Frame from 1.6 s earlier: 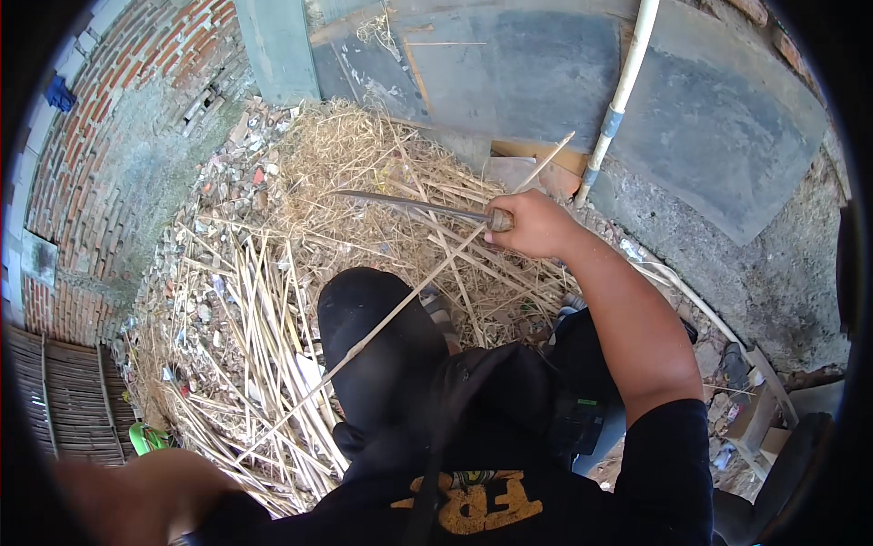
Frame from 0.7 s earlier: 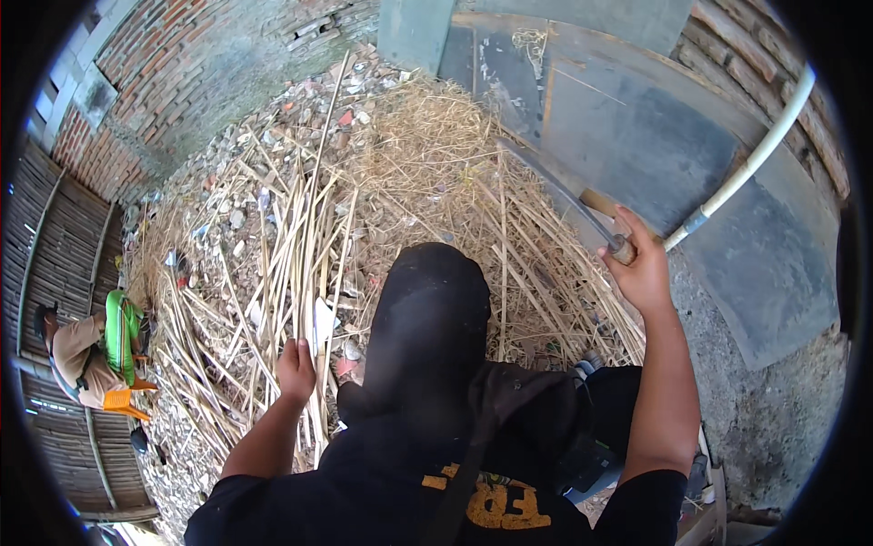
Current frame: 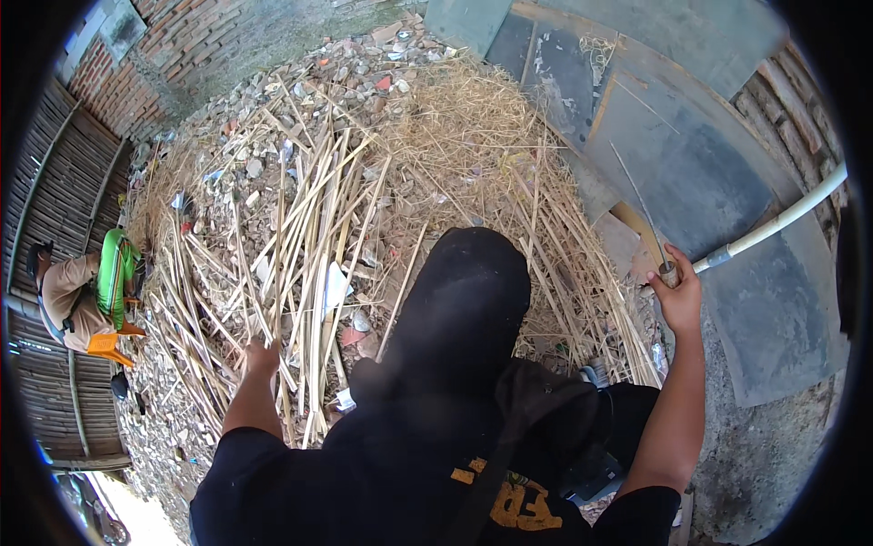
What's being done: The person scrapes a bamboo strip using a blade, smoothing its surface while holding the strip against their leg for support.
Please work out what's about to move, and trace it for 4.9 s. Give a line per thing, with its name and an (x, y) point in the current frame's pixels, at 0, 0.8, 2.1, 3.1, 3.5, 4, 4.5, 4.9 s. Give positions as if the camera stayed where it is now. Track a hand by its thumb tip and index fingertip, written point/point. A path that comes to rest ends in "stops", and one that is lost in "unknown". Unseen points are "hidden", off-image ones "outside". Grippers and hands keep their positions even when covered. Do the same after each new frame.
machete with wooden handle: (644, 212) (637, 274) (628, 269) (598, 172) (584, 197) (594, 193) (552, 216) (587, 203)
bamboo strip with a node: (401, 292) (401, 292) (373, 235) (544, 259) (537, 279) (545, 212) (507, 215) (428, 195)
left hand: (277, 342)/(253, 336) (388, 355)/(372, 344) (362, 313)/(355, 296) (446, 317)/(448, 304) (361, 361)/(355, 326) (400, 322)/(395, 337) (432, 318)/(430, 339) (382, 189)/(422, 262)
right hand: (650, 273)/(666, 245) (656, 332)/(666, 312) (647, 323)/(658, 302) (601, 265)/(618, 220) (604, 279)/(613, 252) (631, 269)/(648, 252) (607, 283)/(619, 265) (617, 272)/(630, 264)

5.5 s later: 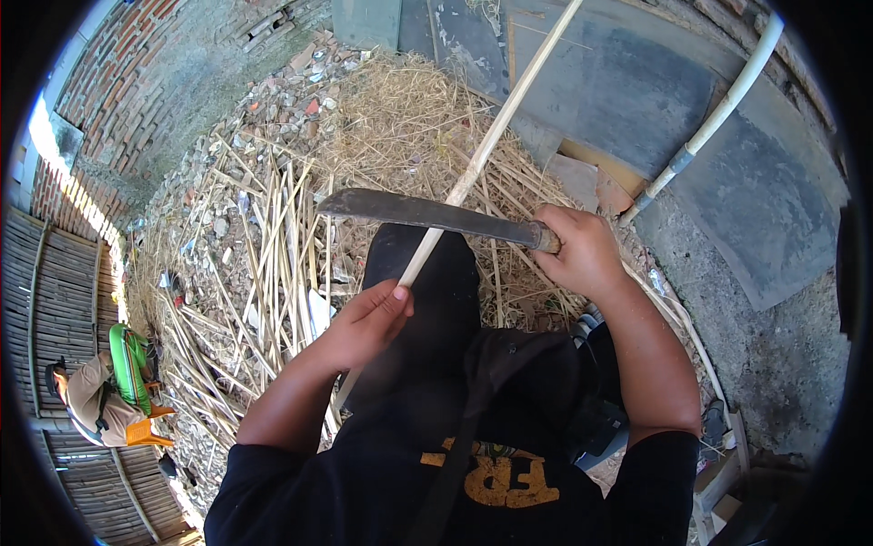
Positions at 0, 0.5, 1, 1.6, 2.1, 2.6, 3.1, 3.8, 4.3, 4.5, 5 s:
machete with wooden handle: (439, 216) (452, 195) (444, 214) (443, 205) (434, 231) (445, 194) (445, 196) (432, 256) (449, 217) (443, 225) (435, 229)
bamboo strip with a node: (457, 198) (493, 192) (497, 196) (490, 190) (496, 197) (496, 186) (493, 184) (496, 194) stops
left hand: (401, 286)/(407, 317) (432, 278)/(430, 301) (442, 274)/(435, 290) (427, 278)/(419, 292) (427, 285)/(423, 299) (427, 287)/(423, 297) (422, 287)/(419, 300) (422, 291)/(420, 302) (416, 295)/(414, 304) (414, 295)/(414, 305) (395, 288)/(399, 301)
right hand: (538, 250)/(540, 222) (552, 233)/(557, 214) (546, 238)/(542, 215) (541, 234)/(541, 219) (531, 237)/(532, 221) (545, 222)/(549, 206) (548, 224)/(550, 208) (532, 236)/(532, 222) (544, 233)/(542, 220) (546, 233)/(547, 215) (542, 236)/(539, 217)

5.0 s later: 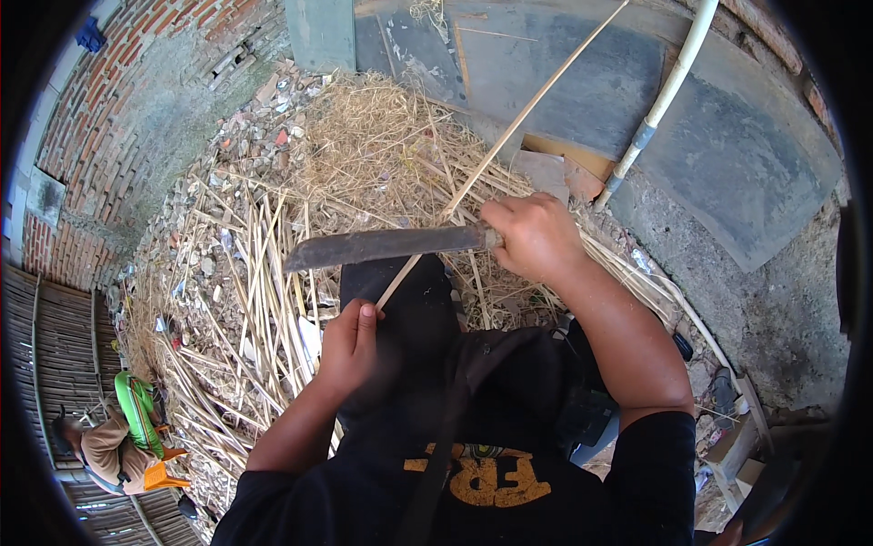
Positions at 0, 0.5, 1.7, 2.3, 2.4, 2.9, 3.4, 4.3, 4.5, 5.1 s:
machete with wooden handle: (398, 243) (395, 259) (390, 243) (383, 266) (393, 241) (409, 227) (421, 214) (426, 205) (425, 205) (417, 214)
bamboo strip with a node: (456, 202) (444, 208) (464, 201) (442, 198) (435, 191) (455, 144) (467, 152) (462, 154) (467, 151) (469, 155)
left hand: (369, 305)/(376, 317) (358, 334)/(362, 347) (374, 315)/(374, 324) (358, 326)/(362, 336) (359, 325)/(363, 335) (377, 291)/(383, 291) (391, 283)/(378, 260) (352, 327)/(345, 327) (357, 327)/(351, 327) (350, 334)/(349, 343)
right hand: (505, 234)/(499, 217) (488, 255)/(482, 238) (492, 242)/(487, 227) (489, 256)/(482, 238) (496, 240)/(493, 224) (508, 238)/(506, 215) (516, 228)/(519, 210) (521, 229)/(517, 206) (520, 228)/(518, 207) (512, 230)/(512, 211)

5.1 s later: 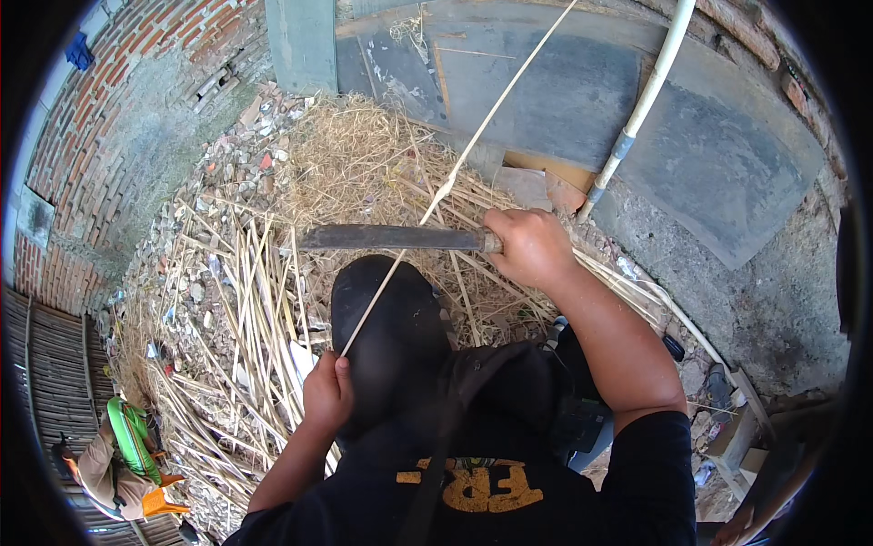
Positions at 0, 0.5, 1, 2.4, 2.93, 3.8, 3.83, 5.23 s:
machete with wooden handle: (404, 238) (414, 198) (413, 201) (407, 205) (404, 207) (389, 266) (390, 270) (427, 192)
bamboo strip with a node: (453, 176) (455, 182) (450, 183) (448, 192) (446, 189) (449, 198) (449, 199) (470, 208)
left hand: (344, 358)/(343, 366) (347, 366)/(342, 369) (340, 361)/(338, 373) (349, 364)/(344, 378) (341, 362)/(340, 379) (350, 372)/(338, 380) (349, 372)/(338, 380) (343, 378)/(338, 387)
right hand: (498, 248)/(497, 229) (504, 225)/(499, 209) (501, 229)/(501, 210) (493, 224)/(494, 208) (498, 226)/(497, 211) (481, 242)/(477, 227) (483, 243)/(477, 229) (516, 223)/(511, 206)

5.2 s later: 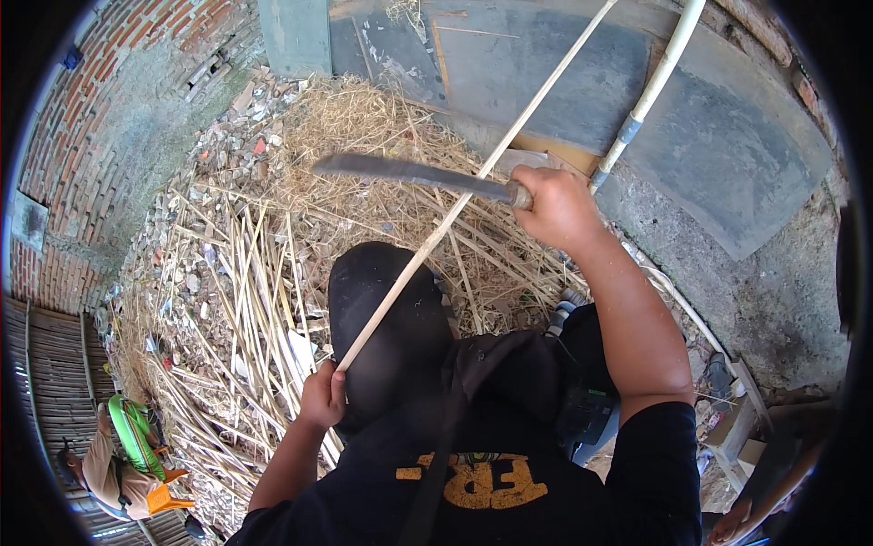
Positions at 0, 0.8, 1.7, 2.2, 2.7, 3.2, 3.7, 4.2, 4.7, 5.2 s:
machete with wooden handle: (426, 175) (443, 147) (408, 219) (398, 234) (419, 179) (402, 209) (405, 226) (424, 185) (422, 188) (411, 214)
bamboo strip with a node: (471, 191) (475, 185) (444, 187) (466, 199) (451, 187) (436, 185) (448, 187) (453, 182) (456, 174) (457, 175)
left hand: (342, 370)/(338, 378) (340, 365)/(338, 377) (324, 369)/(333, 385) (324, 362)/(329, 382) stops
right hand: (520, 207)/(514, 189) (530, 196)/(525, 181) (514, 229)/(507, 214) (499, 234)/(492, 218) (512, 221)/(507, 205) (504, 225)/(498, 211) (508, 225)/(503, 214) (515, 221)/(511, 207) (523, 210)/(517, 194) (520, 214)/(514, 198)

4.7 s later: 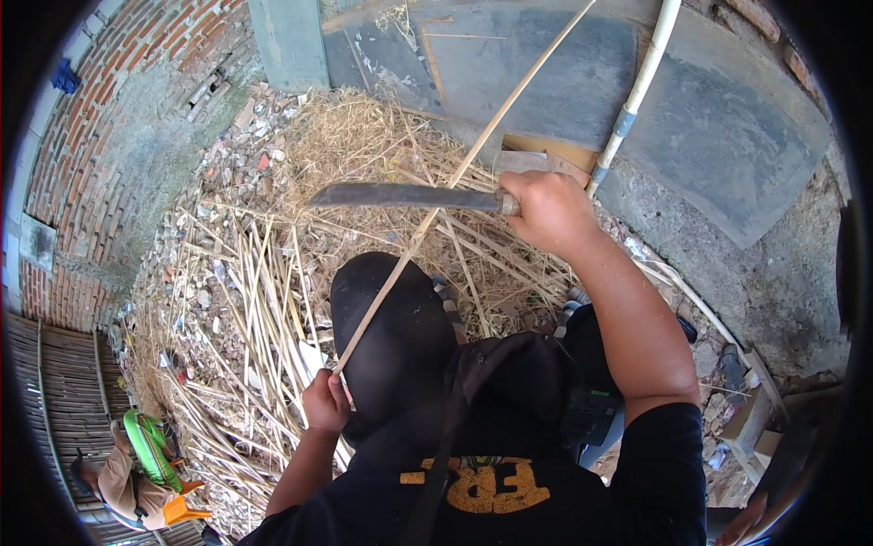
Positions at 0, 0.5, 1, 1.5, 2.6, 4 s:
machete with wooden handle: (416, 197) (407, 223) (429, 182) (424, 202) (424, 205) (475, 136)
bamboo strip with a node: (453, 180) (453, 181) (456, 196) (460, 204) (461, 194) (464, 189)
left hand: (335, 372)/(334, 384) (334, 371)/(334, 382) (323, 374)/(320, 376) (335, 354)/(333, 372) (344, 363)/(343, 379) (343, 361)/(340, 373)
right hand: (518, 212)/(511, 196) (515, 216)/(508, 200) (527, 203)/(520, 182) (528, 217)/(520, 195) (524, 215)/(518, 202) (551, 190)/(543, 176)

